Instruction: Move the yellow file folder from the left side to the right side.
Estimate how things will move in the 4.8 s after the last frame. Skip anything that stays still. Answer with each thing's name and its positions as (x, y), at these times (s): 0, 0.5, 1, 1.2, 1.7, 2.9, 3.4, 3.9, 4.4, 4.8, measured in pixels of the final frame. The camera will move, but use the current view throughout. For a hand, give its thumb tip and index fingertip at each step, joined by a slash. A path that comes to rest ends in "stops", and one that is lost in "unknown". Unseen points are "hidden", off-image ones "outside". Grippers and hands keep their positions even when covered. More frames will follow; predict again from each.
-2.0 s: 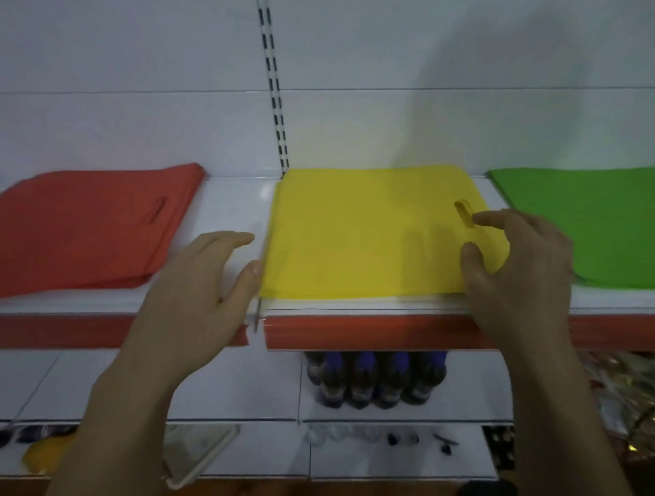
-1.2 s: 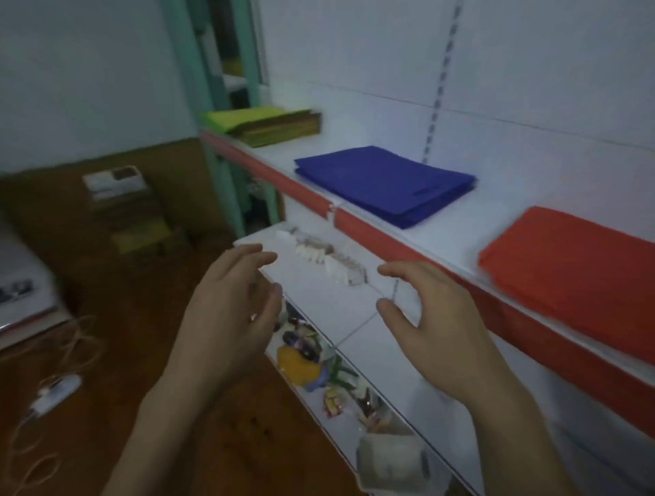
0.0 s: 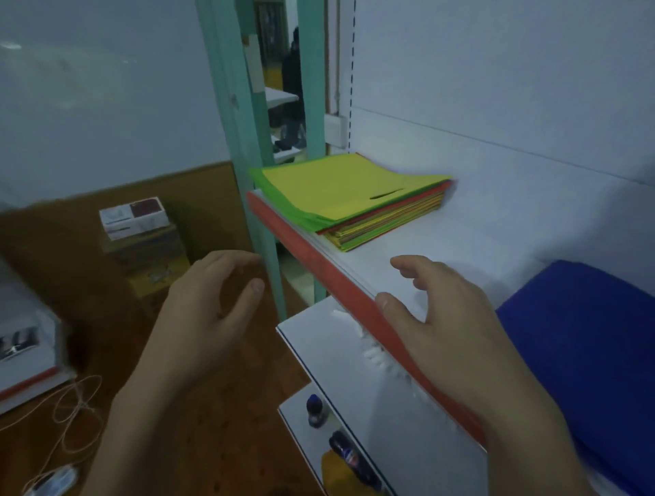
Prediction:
yellow file folder with cut-out handle: (343, 184) (343, 184) (351, 188) (358, 192) (376, 191) (480, 269) hidden hidden hidden hidden
green file folder with cut-out handle: (292, 210) (292, 210) (292, 210) (292, 210) (315, 196) (355, 266) hidden hidden hidden hidden
left hand: (262, 281)/(265, 258) (283, 184)/(293, 177) (309, 194)/(326, 191) (295, 176)/(308, 171) (313, 184)/(322, 170) (371, 197)/(386, 184) unknown
right hand: (380, 293)/(390, 250) (354, 191)/(370, 184) (377, 205)/(381, 187) (389, 205)/(384, 188) (382, 205)/(384, 190) (579, 409)/(600, 381) unknown

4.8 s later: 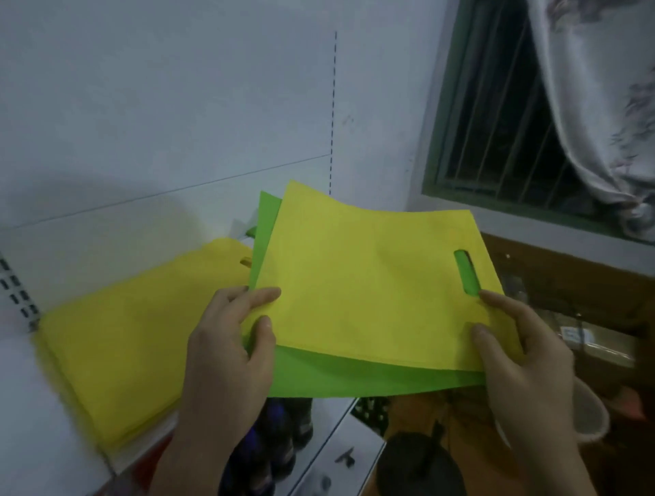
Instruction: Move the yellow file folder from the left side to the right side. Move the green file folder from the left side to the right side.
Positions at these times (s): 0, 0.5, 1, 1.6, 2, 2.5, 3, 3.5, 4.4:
yellow file folder with cut-out handle: (379, 283) (342, 223) (323, 227) (318, 224) (239, 270) (193, 302) stops
green file folder with cut-out handle: (353, 377) (382, 234) (387, 200) (387, 200) (387, 200) (387, 200) (387, 200) hidden hidden
left hand: (264, 320)/(281, 291) (309, 245)/(297, 222) (316, 243)/(306, 238) (299, 237)/(302, 234) (200, 320)/(198, 311) (131, 384)/(94, 369) outside unknown
right hand: (475, 322)/(480, 294) (406, 206)/(410, 189) (378, 206)/(379, 199) (379, 195)/(382, 192) (317, 229)/(318, 209) (286, 274)/(279, 258) (166, 347)/(155, 328) unknown

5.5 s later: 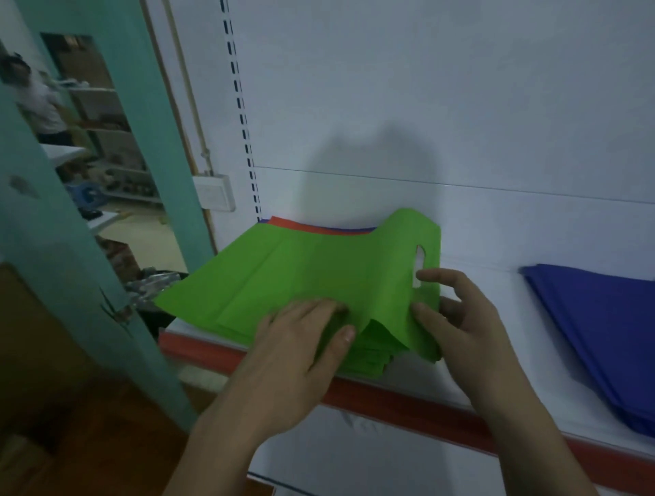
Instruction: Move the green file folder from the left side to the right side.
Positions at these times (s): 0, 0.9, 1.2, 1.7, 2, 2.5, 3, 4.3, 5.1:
green file folders with cut-out handles: (343, 281) (374, 273) (381, 282) (381, 281) (490, 310) outside hidden hidden hidden
left hand: (351, 327)/(351, 305) (318, 310)/(309, 268) (306, 310)/(277, 266) (286, 273)/(289, 237) (384, 306)/(398, 270) outside unknown
right hand: (417, 305)/(418, 280) (429, 303)/(423, 293) (457, 325)/(454, 307) (483, 328)/(486, 310) (628, 372)/(650, 358) outside unknown

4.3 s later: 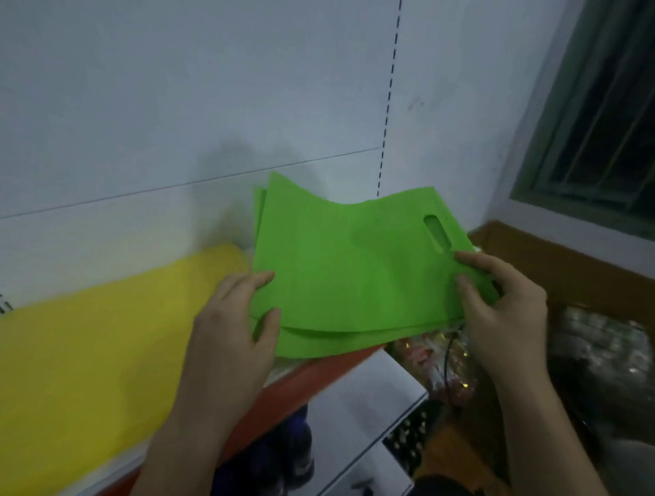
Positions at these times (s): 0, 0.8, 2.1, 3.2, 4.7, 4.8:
green file folders with cut-out handles: (363, 268) (351, 242) stops
left hand: (274, 316)/(274, 277) (325, 266)/(296, 254) unknown
right hand: (458, 279)/(456, 257) (412, 235)/(405, 210) unknown

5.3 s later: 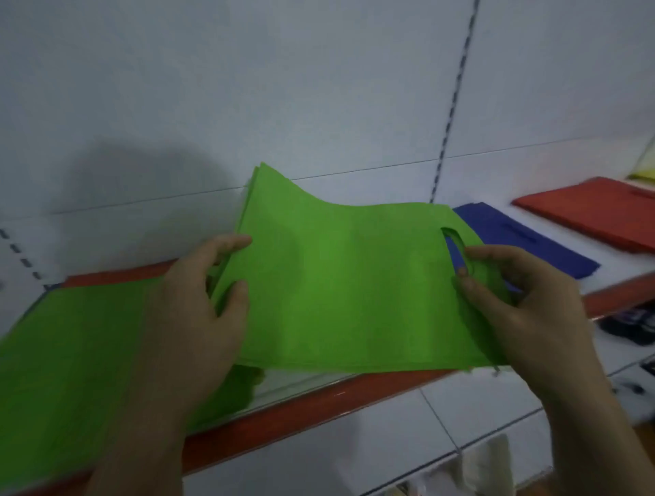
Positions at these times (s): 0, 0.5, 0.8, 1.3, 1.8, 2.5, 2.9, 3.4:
green file folders with cut-out handles: (353, 284) outside outside outside outside outside outside outside
left hand: (246, 284)/(256, 238) (595, 268)/(616, 237) outside outside outside outside outside outside
right hand: (458, 281)/(462, 258) outside outside outside outside outside outside outside

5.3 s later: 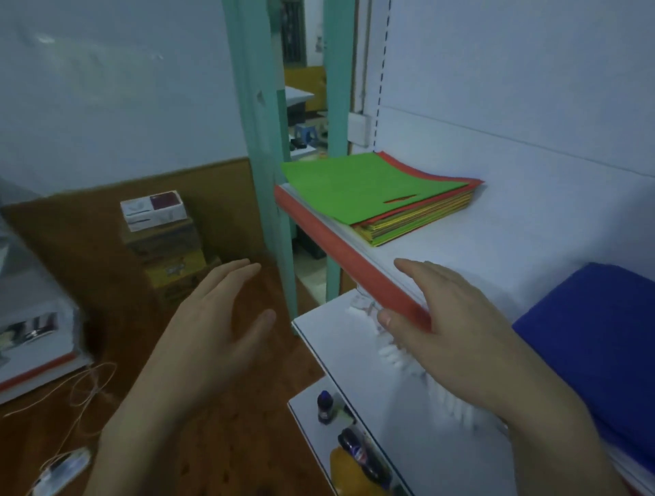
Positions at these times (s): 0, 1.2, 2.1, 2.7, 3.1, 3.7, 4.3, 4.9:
green file folders with cut-out handles: (363, 186) (359, 170) (368, 177) (400, 200) outside hidden hidden hidden
left hand: (272, 313)/(260, 263) (332, 185)/(346, 169) (346, 193)/(364, 156) (357, 184)/(370, 153) (480, 356)/(518, 344) unknown
right hand: (381, 306)/(392, 254) (403, 204)/(415, 192) (399, 211)/(417, 188) (474, 267)/(488, 240) unknown

